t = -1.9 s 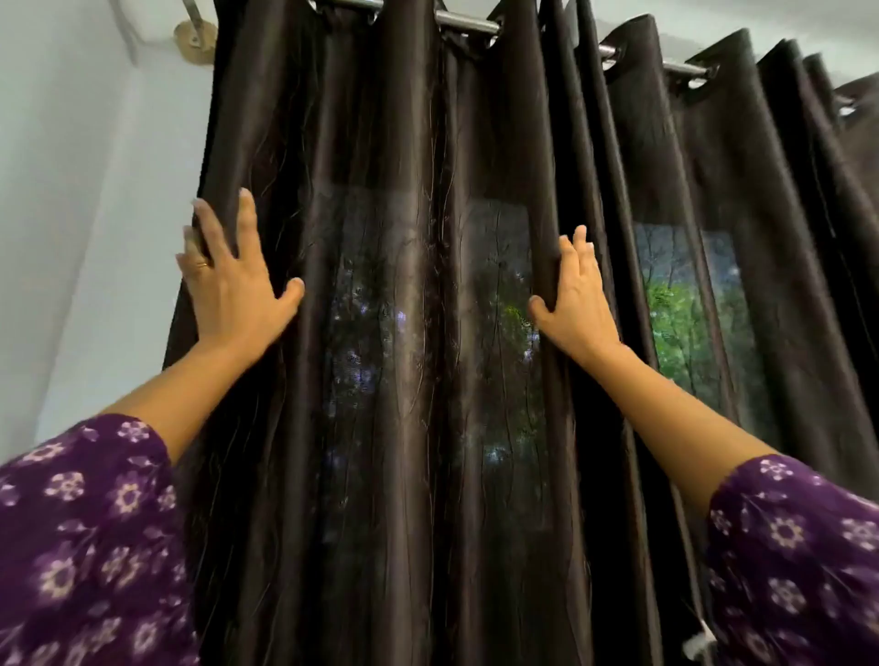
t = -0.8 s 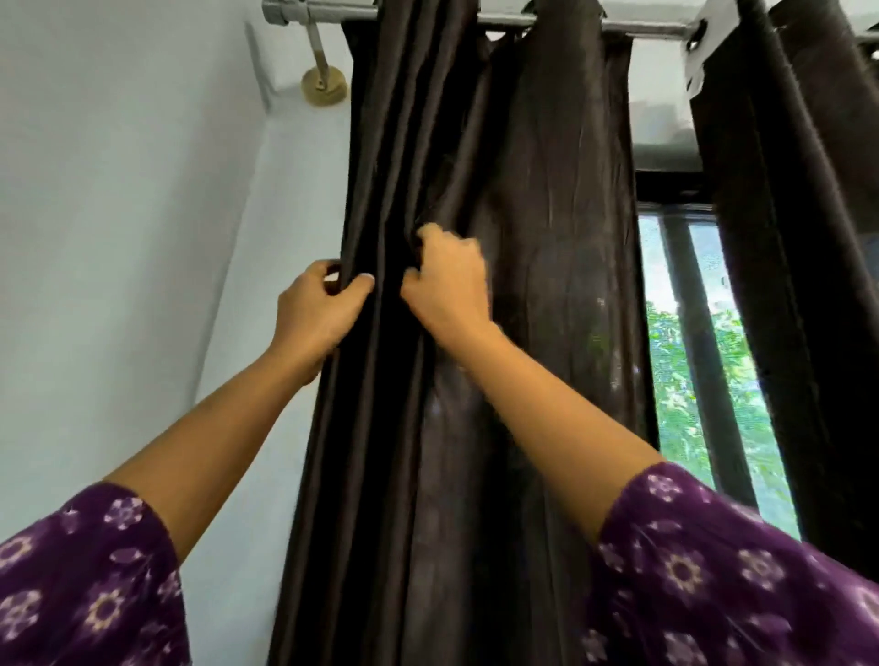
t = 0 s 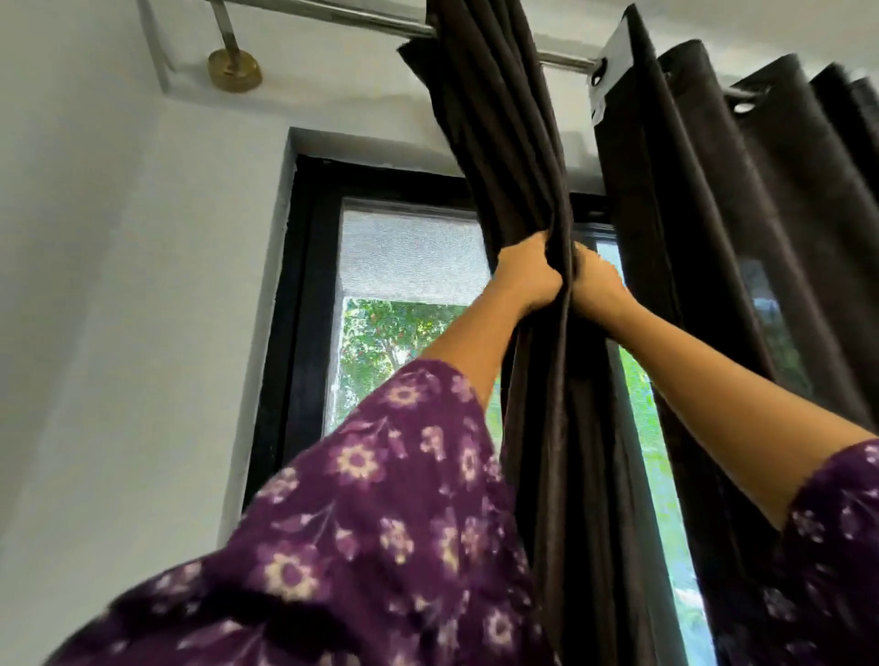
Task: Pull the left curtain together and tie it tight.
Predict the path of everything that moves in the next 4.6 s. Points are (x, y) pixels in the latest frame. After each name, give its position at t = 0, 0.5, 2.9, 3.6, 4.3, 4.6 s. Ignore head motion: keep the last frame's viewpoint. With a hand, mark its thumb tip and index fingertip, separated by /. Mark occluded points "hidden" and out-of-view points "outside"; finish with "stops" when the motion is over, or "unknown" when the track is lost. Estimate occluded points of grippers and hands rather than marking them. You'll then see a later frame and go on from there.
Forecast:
dark brown curtain: (549, 330) (399, 331) (410, 654) outside outside outside
left hand: (547, 276)/(553, 244) (363, 232)/(373, 214) outside outside outside outside
right hand: (539, 272)/(549, 253) (366, 246)/(368, 224) outside outside outside outside

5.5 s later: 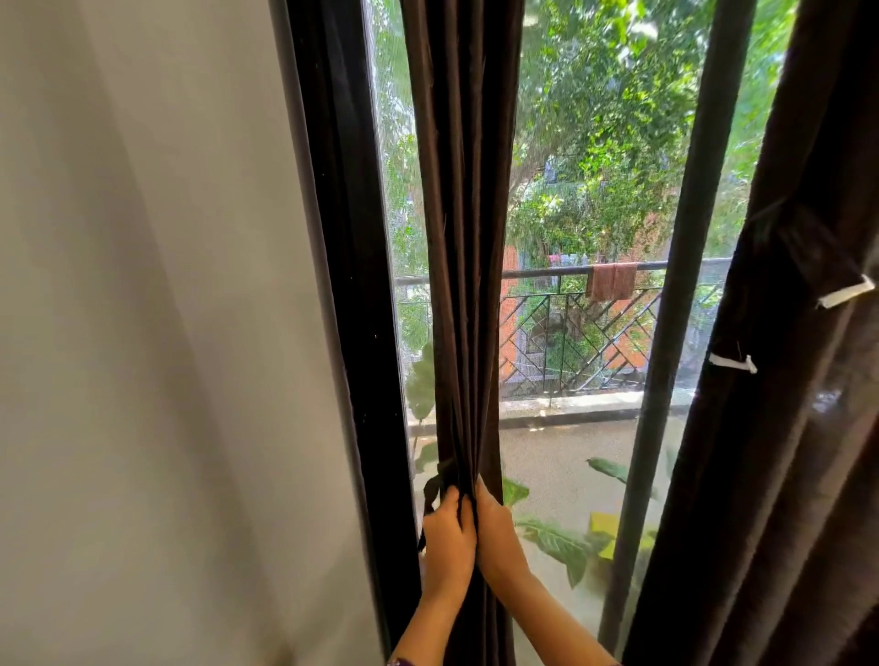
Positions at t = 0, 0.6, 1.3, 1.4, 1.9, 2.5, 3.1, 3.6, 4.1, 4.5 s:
dark brown curtain: (467, 309) (471, 312) (473, 324) (475, 327) (470, 330) (471, 325) (473, 321) (467, 313) (469, 307) (475, 306)
brown fabric tie-back strap: (429, 497) (429, 497) (429, 497) (429, 497) (429, 497) (429, 497) (429, 497) (420, 505) (516, 533) (534, 527)
left hand: (466, 496)/(471, 488) (488, 486)/(485, 508) (464, 498)/(464, 520) (463, 500)/(462, 525) (469, 508)/(469, 505) (500, 543)/(478, 501) (466, 524)/(469, 503) (452, 493)/(461, 485) (486, 489)/(481, 482) (461, 473)/(480, 476)
right hand: (464, 480)/(439, 487) (463, 515)/(464, 499) (501, 474)/(504, 464) (510, 481)/(514, 469) (481, 527)/(473, 495) (465, 509)/(464, 510) (475, 509)/(476, 487) (479, 506)/(471, 489) (455, 515)/(462, 496) (462, 495)/(472, 484)

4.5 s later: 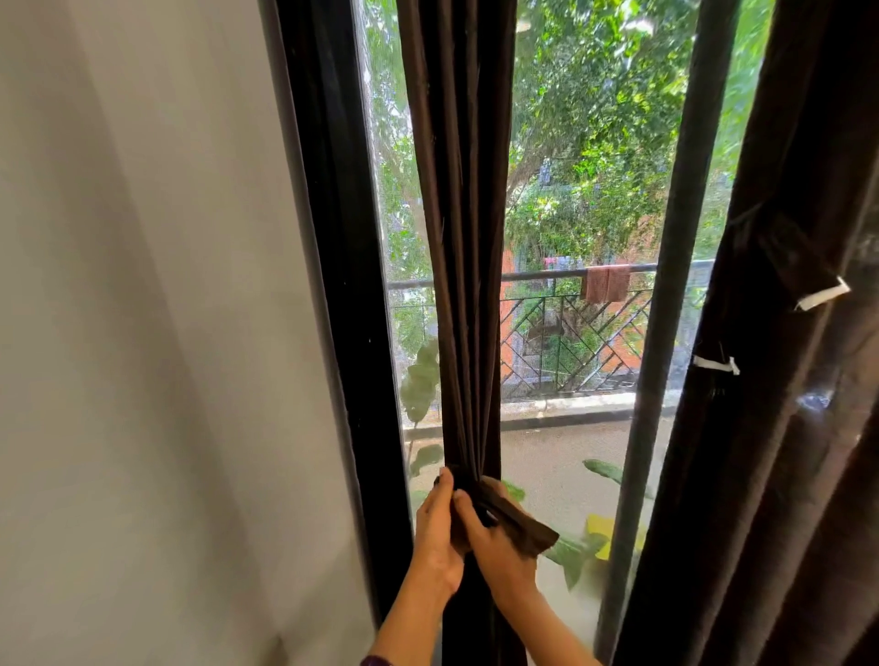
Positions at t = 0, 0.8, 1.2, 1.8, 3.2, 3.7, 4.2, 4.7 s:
dark brown curtain: (467, 309) (469, 302) (472, 293) (487, 294) (471, 300) (486, 301) (477, 309) (481, 322)
brown fabric tie-back strap: (511, 519) (526, 510) (536, 488) (553, 483) (520, 471) (517, 483) (502, 497) (533, 517)
left hand: (455, 474)/(474, 477) (449, 444)/(460, 443) (465, 438)/(490, 443) (484, 437)/(505, 440) (510, 440)/(511, 452) (496, 460)/(522, 473) (461, 467)/(518, 497) (483, 472)/(514, 493)
right hand: (455, 495)/(465, 485) (491, 478)/(486, 473) (487, 469)/(486, 470) (514, 465)/(511, 457) (526, 476)/(529, 466) (516, 479)/(517, 470) (501, 497)/(499, 499) (543, 536)/(543, 523)

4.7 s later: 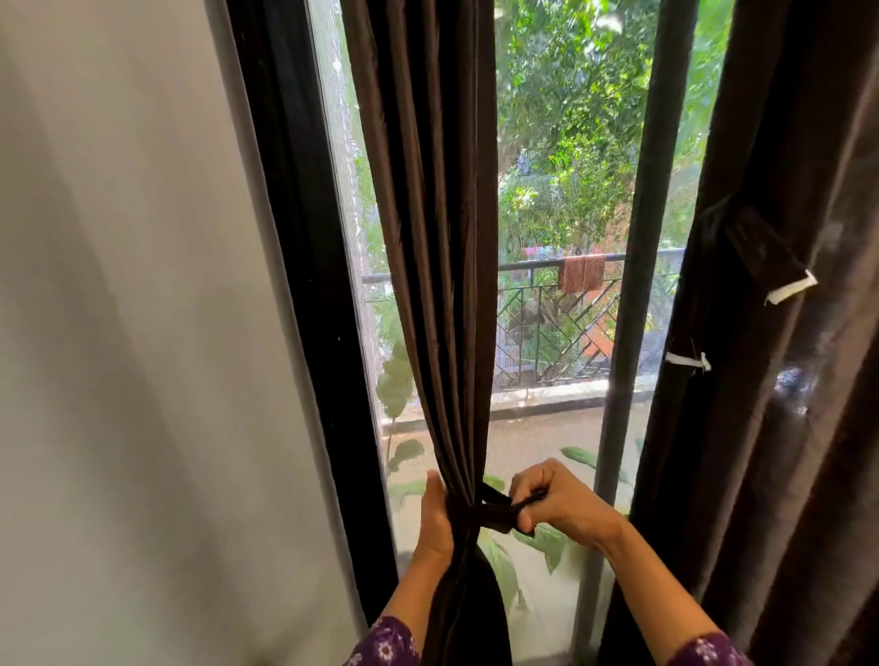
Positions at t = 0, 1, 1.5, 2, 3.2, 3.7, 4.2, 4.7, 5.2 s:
dark brown curtain: (448, 316) (456, 324) (452, 317) (444, 307) (447, 312) (456, 314) (454, 300) (471, 303) (467, 286)
brown fabric tie-back strap: (492, 514) (513, 505) (507, 485) (470, 492) (475, 484) (489, 482) (486, 468) (496, 456) (503, 429)
left hand: (451, 467)/(486, 486) (522, 503)/(540, 491) (519, 499)/(525, 485) (486, 499)/(502, 502) (484, 501)/(489, 496) (513, 495)/(523, 493) (507, 482)/(518, 484) (511, 483)/(523, 485) (500, 489)/(468, 462)
right hand: (511, 528)/(511, 515) (530, 512)/(532, 502) (524, 467)/(527, 467) (492, 512)/(495, 505) (472, 454)/(462, 472) (495, 452)/(514, 475) (498, 437)/(507, 449) (506, 431)/(508, 437) (529, 436)/(515, 458)

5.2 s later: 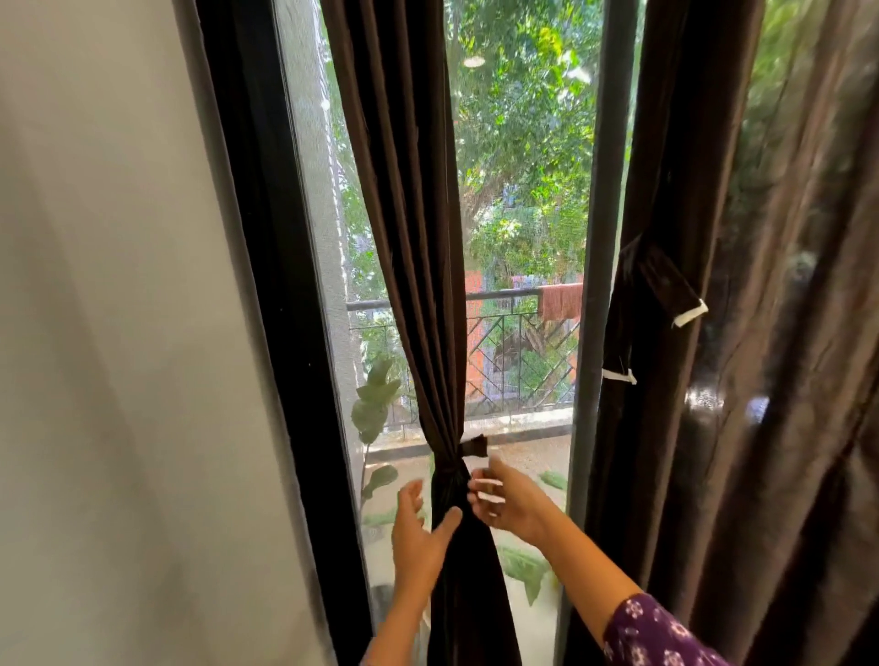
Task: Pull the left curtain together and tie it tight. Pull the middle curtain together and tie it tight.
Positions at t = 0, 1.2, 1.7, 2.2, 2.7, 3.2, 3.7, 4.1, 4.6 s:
dark brown curtain: (429, 316) (401, 318) (392, 317) (409, 318) (405, 316) (398, 326) (372, 284) stops
dark brown curtain: (742, 336) (742, 336) (742, 336) (742, 336) (742, 336) (742, 336) (742, 336) (837, 283) (875, 132)
brown fabric tie-back strap: (461, 452) (424, 469) (417, 483) (434, 483) (430, 473) (418, 456) (418, 456) (418, 456) hidden
left hand: (459, 510)/(429, 484) (419, 509)/(409, 480) (446, 500)/(426, 472) (441, 522)/(448, 504) (436, 526)/(439, 508) (455, 549)/(405, 545) (557, 497)/(512, 504) (723, 220)/(642, 215) (708, 93)/(674, 96)
right hand: (487, 458)/(472, 480) (428, 496)/(424, 500) (426, 448)/(427, 464) (443, 456)/(439, 465) (431, 440)/(435, 450) (460, 463)/(464, 482) (572, 419)/(578, 421) (753, 260)/(760, 247) (785, 134)/(798, 108)

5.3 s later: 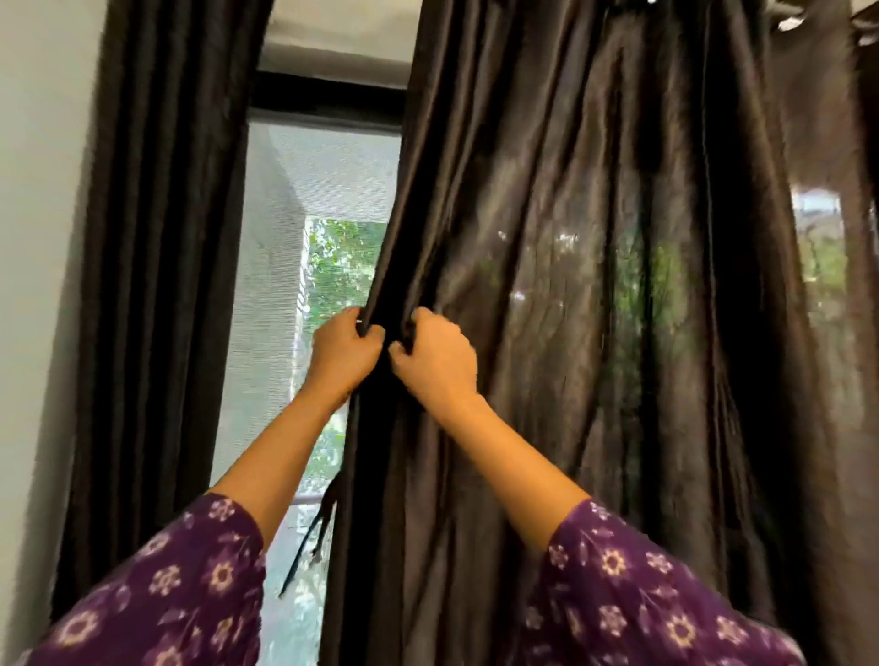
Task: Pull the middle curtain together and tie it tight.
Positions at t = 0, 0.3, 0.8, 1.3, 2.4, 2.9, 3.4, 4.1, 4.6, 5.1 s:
dark brown curtain: (536, 336) (584, 329) (660, 300) (646, 286) (517, 279) (530, 321) (520, 388) (542, 406) (532, 412) (520, 417)
left hand: (374, 324)/(376, 321) (481, 273)/(459, 243) (616, 252)/(612, 244) (643, 239)/(619, 229) (516, 236)/(500, 251) (507, 283)/(507, 296) (488, 340)/(482, 352) (505, 368)/(513, 403) (495, 392)/(479, 400) (495, 418)/(492, 425)
right hand: (397, 345)/(412, 337) (504, 305)/(562, 256) (648, 255)/(718, 206) (677, 241)/(701, 210) (511, 222)/(529, 189) (545, 291)/(520, 244) (545, 353)/(521, 341) (552, 368)/(547, 389) (571, 425)/(557, 400) (510, 455)/(496, 424)

